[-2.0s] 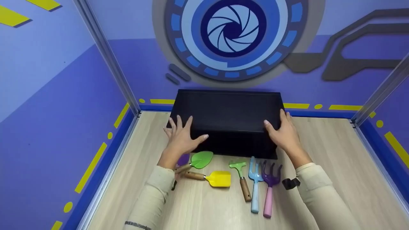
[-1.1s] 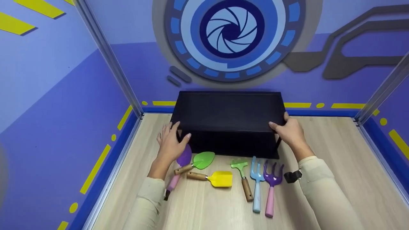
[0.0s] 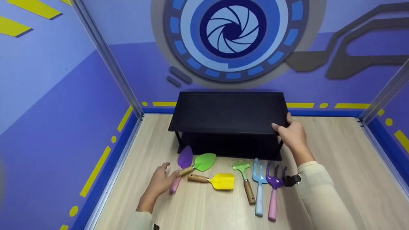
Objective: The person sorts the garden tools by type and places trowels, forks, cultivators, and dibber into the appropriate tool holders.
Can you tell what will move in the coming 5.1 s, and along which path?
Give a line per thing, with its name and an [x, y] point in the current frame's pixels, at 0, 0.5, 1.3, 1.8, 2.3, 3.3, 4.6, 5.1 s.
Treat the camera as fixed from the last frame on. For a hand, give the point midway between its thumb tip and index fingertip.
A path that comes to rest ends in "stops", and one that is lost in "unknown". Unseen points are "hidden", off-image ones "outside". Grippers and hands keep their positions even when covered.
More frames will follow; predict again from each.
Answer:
purple trowel with pink handle: [182, 167] [182, 167] [181, 170] [177, 168] [172, 166] [168, 160] [164, 140] [174, 131]
left hand: [176, 168] [178, 175] [182, 185] [177, 181] [172, 180] [168, 174] [171, 157] [179, 148]

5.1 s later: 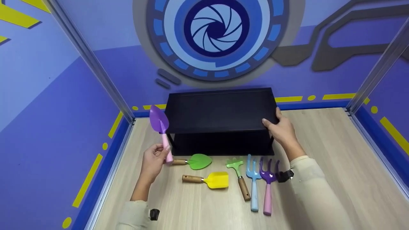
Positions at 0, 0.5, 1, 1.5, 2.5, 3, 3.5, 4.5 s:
purple trowel with pink handle: [163, 133] [170, 128] [179, 124] [187, 122] [194, 116] [196, 110] stops
left hand: [171, 150] [178, 143] [184, 138] [192, 135] [196, 125] [198, 119] stops

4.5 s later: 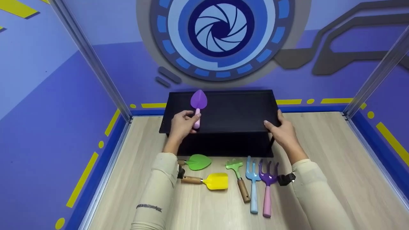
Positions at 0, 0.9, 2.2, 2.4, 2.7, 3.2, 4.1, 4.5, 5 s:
left hand: [199, 116] [201, 120] [201, 119] [200, 119] [200, 119] [196, 119] [185, 138] [182, 153] [182, 159]

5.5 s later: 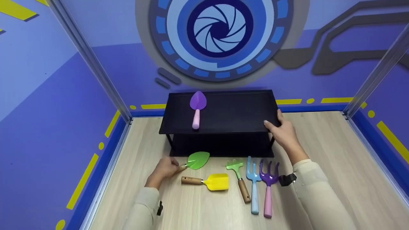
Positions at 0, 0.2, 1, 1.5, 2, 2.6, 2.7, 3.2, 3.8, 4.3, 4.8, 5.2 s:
green trowel with wooden handle: [189, 164] [189, 166] [187, 171] [184, 164] [186, 159] [191, 157] [194, 157] [202, 156] [214, 151] [217, 139] [219, 133] [221, 133]
left hand: [184, 169] [184, 172] [181, 179] [181, 176] [183, 169] [188, 167] [190, 166] [200, 165] [211, 161] [217, 151] [221, 144] [224, 143]

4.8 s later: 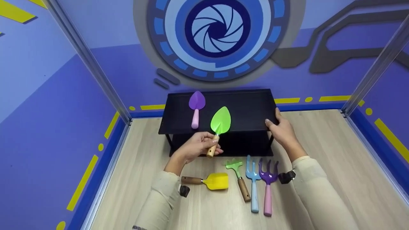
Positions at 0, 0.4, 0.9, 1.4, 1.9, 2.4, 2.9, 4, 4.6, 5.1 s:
green trowel with wooden handle: [218, 132] [220, 132] [223, 129] [224, 128] [225, 128] [227, 125] [226, 120] [226, 113] [226, 110] [226, 109]
left hand: [220, 143] [223, 142] [227, 138] [230, 139] [231, 138] [234, 135] [233, 128] [234, 120] stops

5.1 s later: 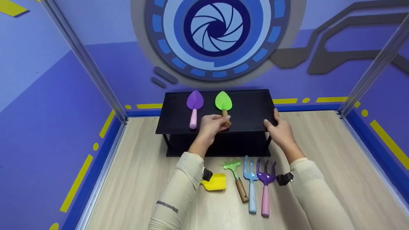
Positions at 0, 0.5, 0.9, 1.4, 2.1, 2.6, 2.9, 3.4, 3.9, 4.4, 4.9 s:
left hand: [231, 120] [231, 121] [231, 121] [230, 123] [230, 123] [223, 121] [220, 124] [219, 140] [215, 156] [206, 174] [198, 185]

